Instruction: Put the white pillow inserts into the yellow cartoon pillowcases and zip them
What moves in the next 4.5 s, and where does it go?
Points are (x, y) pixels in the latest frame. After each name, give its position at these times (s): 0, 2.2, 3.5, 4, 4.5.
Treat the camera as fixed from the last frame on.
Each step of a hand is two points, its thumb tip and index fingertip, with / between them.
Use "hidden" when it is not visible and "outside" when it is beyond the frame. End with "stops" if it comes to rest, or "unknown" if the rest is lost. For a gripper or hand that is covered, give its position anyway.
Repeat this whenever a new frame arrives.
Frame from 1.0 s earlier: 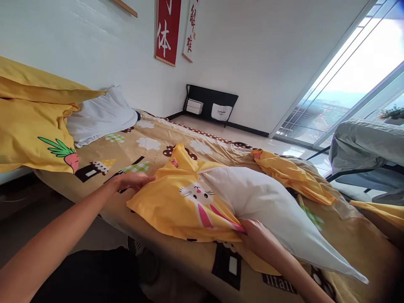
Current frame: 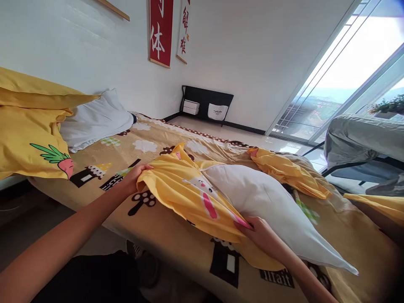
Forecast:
right hand: (234, 222)/(242, 234) (236, 229)/(236, 235) (238, 229)/(241, 236) (188, 243)/(184, 225) (188, 228)/(186, 234)

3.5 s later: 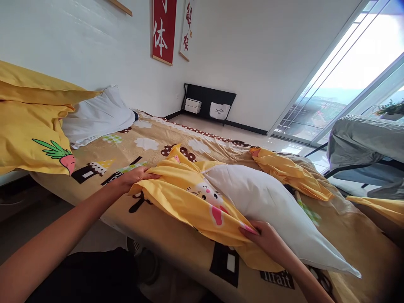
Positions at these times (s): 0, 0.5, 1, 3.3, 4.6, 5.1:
right hand: (239, 229)/(242, 236) (189, 242)/(184, 224) (188, 227)/(187, 232) (192, 201)/(189, 201) (192, 199)/(200, 206) (195, 198)/(202, 205)

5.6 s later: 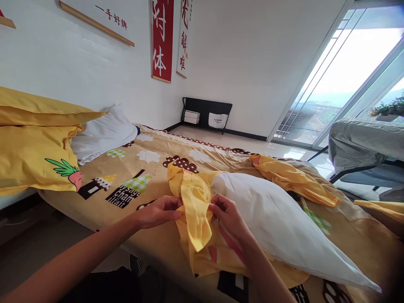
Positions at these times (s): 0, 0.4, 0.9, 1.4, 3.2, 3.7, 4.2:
left hand: (182, 215)/(188, 214) (188, 224)/(195, 213) (187, 220)/(191, 207) (183, 206)/(186, 206) (187, 202)/(183, 204) (191, 204)/(193, 204) (199, 223)/(196, 222)
right hand: (207, 204)/(212, 210) (197, 218)/(200, 218) (196, 223)/(200, 226) (200, 224)/(209, 233) (196, 257)/(191, 271) (189, 228)/(190, 226) (198, 213)/(198, 218)

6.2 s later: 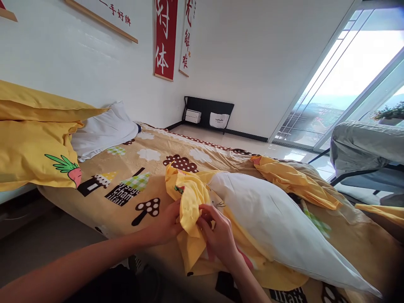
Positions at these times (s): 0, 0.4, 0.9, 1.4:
left hand: (194, 222)/(199, 215) (194, 227)/(198, 231) (189, 217)/(192, 219) (191, 219)/(191, 216)
right hand: (201, 217)/(197, 211) (207, 209)/(204, 207) (201, 218)/(198, 219) (181, 241)/(190, 230)

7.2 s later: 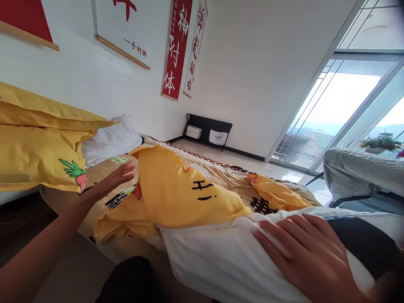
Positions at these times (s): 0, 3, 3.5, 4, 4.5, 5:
yellow rabbit-print pillowcase: (177, 194) (185, 218) (199, 208) (211, 198) (222, 190) (217, 188)
white pillow insert with dark patch: (252, 252) (246, 292) (233, 258) (224, 233) (218, 216) (226, 244)
right hand: (259, 232)/(260, 230) outside/(240, 268) unknown

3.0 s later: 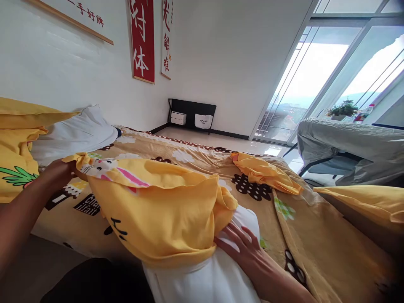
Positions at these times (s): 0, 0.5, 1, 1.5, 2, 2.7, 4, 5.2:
yellow rabbit-print pillowcase: (165, 206) (179, 194) (191, 183) (201, 173) (197, 172) (190, 194) (208, 173) (237, 157)
white pillow insert with dark patch: (205, 269) (196, 239) (190, 217) (185, 200) (175, 232) (175, 232) (175, 232) (202, 166)

